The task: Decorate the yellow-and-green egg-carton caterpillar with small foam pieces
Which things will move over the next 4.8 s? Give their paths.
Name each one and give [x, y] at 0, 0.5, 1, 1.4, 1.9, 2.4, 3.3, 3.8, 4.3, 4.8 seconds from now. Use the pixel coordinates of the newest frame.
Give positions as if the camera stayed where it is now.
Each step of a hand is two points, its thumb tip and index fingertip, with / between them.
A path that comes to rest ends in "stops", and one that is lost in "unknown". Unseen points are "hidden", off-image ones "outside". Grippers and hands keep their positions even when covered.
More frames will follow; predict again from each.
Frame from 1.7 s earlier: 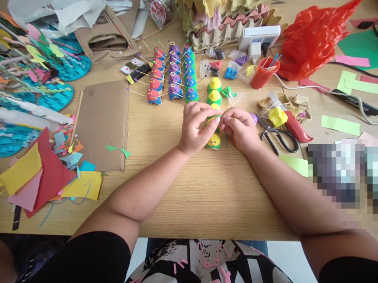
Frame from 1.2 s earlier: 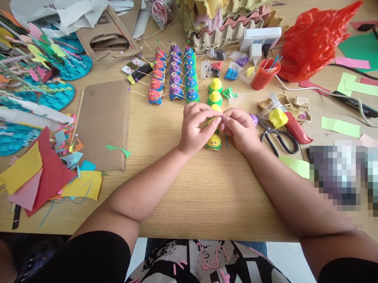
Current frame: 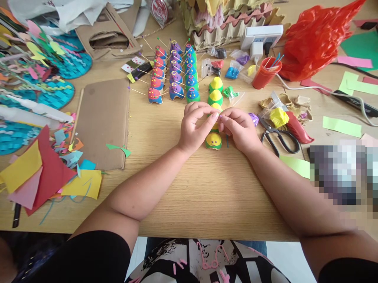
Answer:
left hand: [218, 113]/[219, 115] [220, 116]/[222, 115] [218, 116]/[225, 113] [220, 117]/[226, 113] [221, 119]/[227, 115] [221, 119]/[226, 115] [221, 119]/[226, 114] [220, 118]/[224, 112] [220, 117]/[222, 112] [221, 116]/[219, 117]
right hand: [218, 115]/[220, 123] [221, 114]/[221, 119] [221, 113]/[221, 119] [221, 113]/[222, 120] [221, 113]/[222, 120] [221, 113]/[222, 120] [221, 112]/[223, 119] [227, 109]/[231, 115] [223, 112]/[225, 118] [219, 116]/[221, 123]

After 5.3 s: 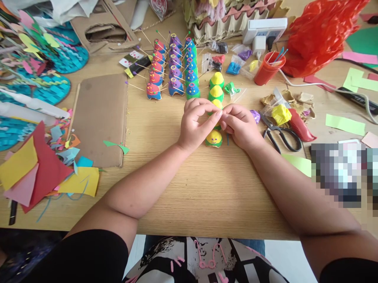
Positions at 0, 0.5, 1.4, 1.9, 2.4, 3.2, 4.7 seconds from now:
thin blue sculpting tool: [227, 138] [227, 138] [227, 138] [227, 138] [227, 138] [225, 129] [243, 115]
small purple foam clay piece: [221, 111] [217, 107] [215, 107] [221, 111] [221, 114] [218, 102] [216, 101]
left hand: [222, 111]/[220, 114] [218, 109]/[216, 110] [215, 107]/[215, 108] [221, 114]/[221, 109] [223, 112]/[221, 111] [216, 103]/[215, 105] [218, 100]/[215, 105]
right hand: [219, 110]/[222, 119] [221, 108]/[224, 116] [250, 92]/[246, 101] [235, 97]/[235, 102] [220, 114]/[223, 112] [234, 135]/[234, 138] [237, 119]/[239, 115]

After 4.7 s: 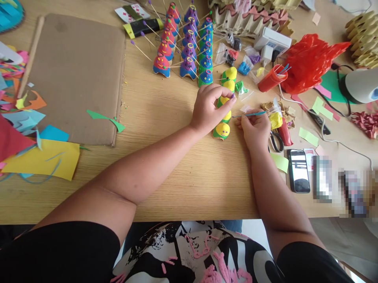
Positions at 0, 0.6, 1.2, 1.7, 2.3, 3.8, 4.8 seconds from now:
thin blue sculpting tool: [253, 115] [252, 115] [264, 117] [248, 124] stops
small purple foam clay piece: [234, 96] [234, 95] [229, 91] [225, 90] [226, 94] stops
left hand: [237, 95]/[231, 100] [237, 96]/[231, 100] [232, 91]/[228, 95] [230, 91]/[223, 97] [231, 93]/[225, 97] [228, 93]/[224, 93] [229, 95]/[224, 95]
right hand: [242, 117]/[245, 114] [241, 117]/[244, 113] [254, 114]/[252, 112] [239, 122]/[242, 124] [237, 120]/[240, 123] [235, 119]/[238, 122] [232, 120]/[236, 123]

